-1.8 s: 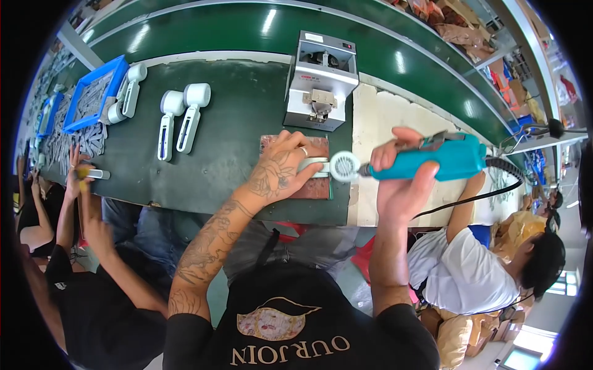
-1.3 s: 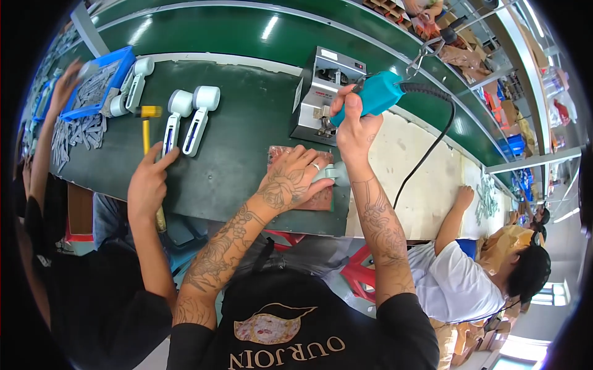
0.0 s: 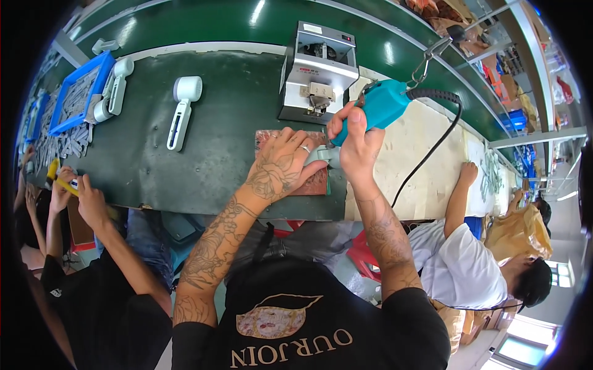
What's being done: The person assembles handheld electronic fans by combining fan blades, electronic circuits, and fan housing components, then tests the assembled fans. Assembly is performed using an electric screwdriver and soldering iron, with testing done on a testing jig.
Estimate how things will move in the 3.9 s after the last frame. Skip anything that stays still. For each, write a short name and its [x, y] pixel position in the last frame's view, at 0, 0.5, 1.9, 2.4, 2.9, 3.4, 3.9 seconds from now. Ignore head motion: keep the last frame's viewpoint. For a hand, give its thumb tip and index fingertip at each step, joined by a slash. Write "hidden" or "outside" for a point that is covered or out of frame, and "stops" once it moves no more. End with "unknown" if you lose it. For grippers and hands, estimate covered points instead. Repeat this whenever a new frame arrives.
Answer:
teal electric screwdriver: [373, 110] [359, 75] [380, 129] [419, 154] [389, 90] [361, 88] [347, 91]
white handheld fan: [320, 155] [317, 158] [319, 157] [274, 140] [168, 101] [178, 99] [178, 99]
left hand: [322, 166]/[309, 145] [319, 161]/[313, 144] [315, 162]/[316, 142] [245, 156]/[244, 138] [174, 110]/[167, 92] [234, 74]/[233, 67] [240, 79]/[238, 73]
right hand: [353, 108]/[341, 112] [339, 69]/[330, 69] [353, 130]/[342, 130] [407, 148]/[390, 133] [375, 89]/[385, 82] [347, 90]/[365, 74] [330, 100]/[358, 81]

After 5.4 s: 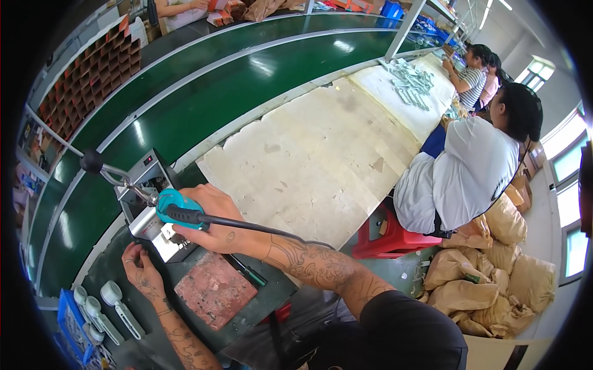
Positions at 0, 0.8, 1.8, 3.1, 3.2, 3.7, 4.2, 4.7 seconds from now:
teal electric screwdriver: [180, 211] [175, 214] [183, 211] [188, 202] [190, 201] [191, 201] [188, 228] [168, 240]
left hand: [140, 250]/[138, 246] [137, 251]/[134, 246] [135, 257]/[124, 245] [146, 245]/[152, 256] [146, 245]/[151, 256] [148, 246]/[152, 256] [151, 236]/[154, 243] [150, 234]/[154, 240]
right hand: [179, 231]/[180, 195] [177, 235]/[174, 200] [182, 231]/[181, 196] [186, 218]/[184, 190] [187, 220]/[186, 191] [186, 220]/[187, 196] [203, 207]/[201, 185] [256, 265]/[254, 240]

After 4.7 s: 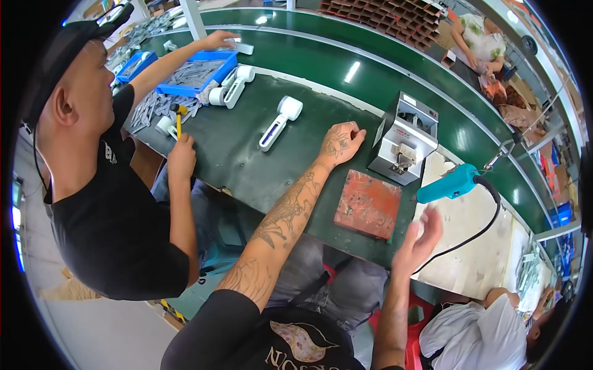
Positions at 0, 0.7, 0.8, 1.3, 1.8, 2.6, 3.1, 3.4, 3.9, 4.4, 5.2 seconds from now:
left hand: [367, 131]/[359, 136] [369, 141]/[361, 143] [365, 142]/[357, 146] [372, 134]/[365, 137] [363, 144]/[356, 147] [334, 285]/[329, 283] [351, 274]/[357, 264] [347, 273]/[348, 265] [340, 271]/[343, 263] [341, 268]/[341, 260] [344, 266]/[343, 259]
right hand: [414, 228]/[430, 217] [314, 273]/[311, 267] [309, 275]/[305, 268] [327, 271]/[327, 264] [330, 266]/[329, 260] [324, 255]/[323, 257] [347, 252]/[343, 253] [341, 249]/[337, 248] [336, 247]/[334, 245] [332, 247]/[332, 243] [336, 241]/[337, 238]

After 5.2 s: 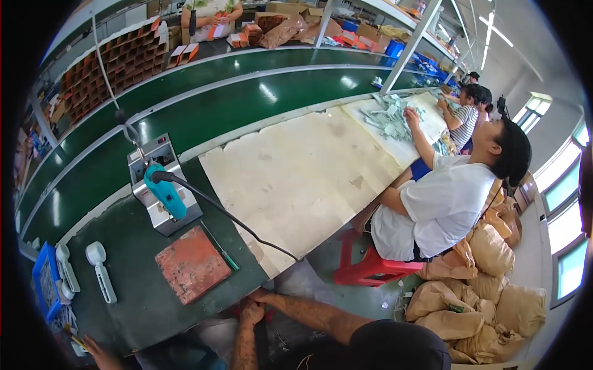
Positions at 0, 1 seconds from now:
right hand: [241, 286]/[240, 281] [249, 291]/[248, 290]

